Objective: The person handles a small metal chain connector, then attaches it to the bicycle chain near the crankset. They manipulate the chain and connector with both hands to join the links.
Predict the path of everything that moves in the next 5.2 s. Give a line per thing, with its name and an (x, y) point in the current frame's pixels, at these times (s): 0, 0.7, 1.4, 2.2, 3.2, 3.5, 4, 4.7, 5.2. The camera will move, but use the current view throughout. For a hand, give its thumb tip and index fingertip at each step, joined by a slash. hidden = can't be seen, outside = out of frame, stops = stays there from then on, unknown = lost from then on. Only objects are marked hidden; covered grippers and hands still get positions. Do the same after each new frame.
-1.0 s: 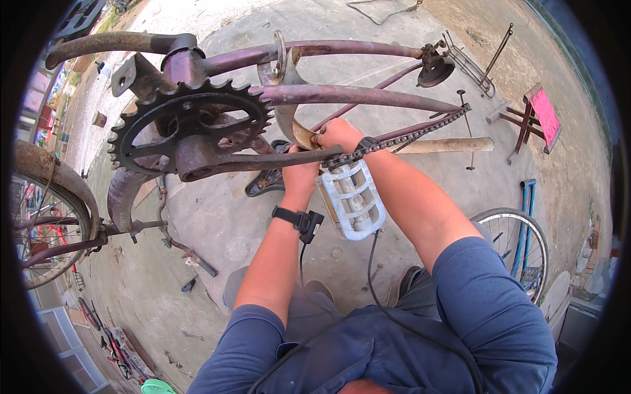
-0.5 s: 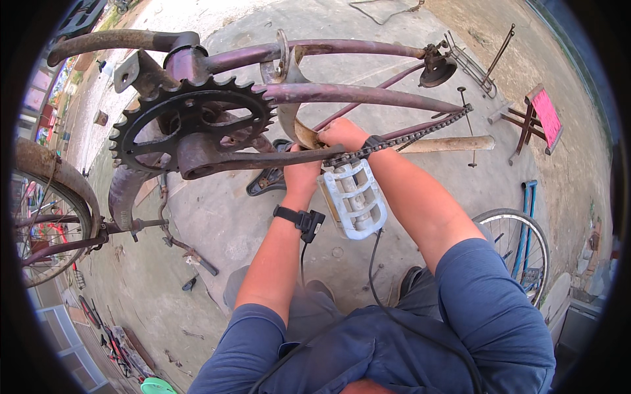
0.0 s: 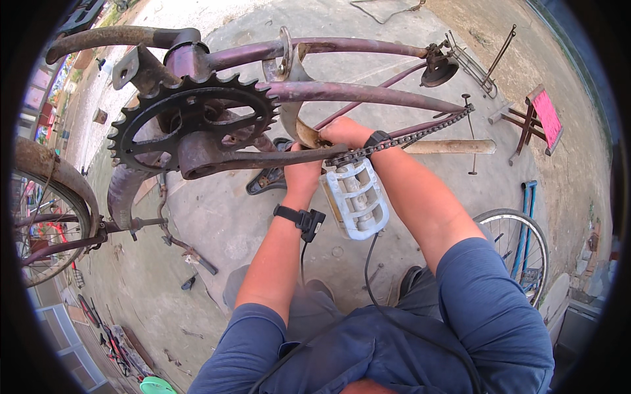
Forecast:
left hand: (323, 149)/(312, 145) (321, 150)/(313, 145) (315, 160)/(306, 148) stops

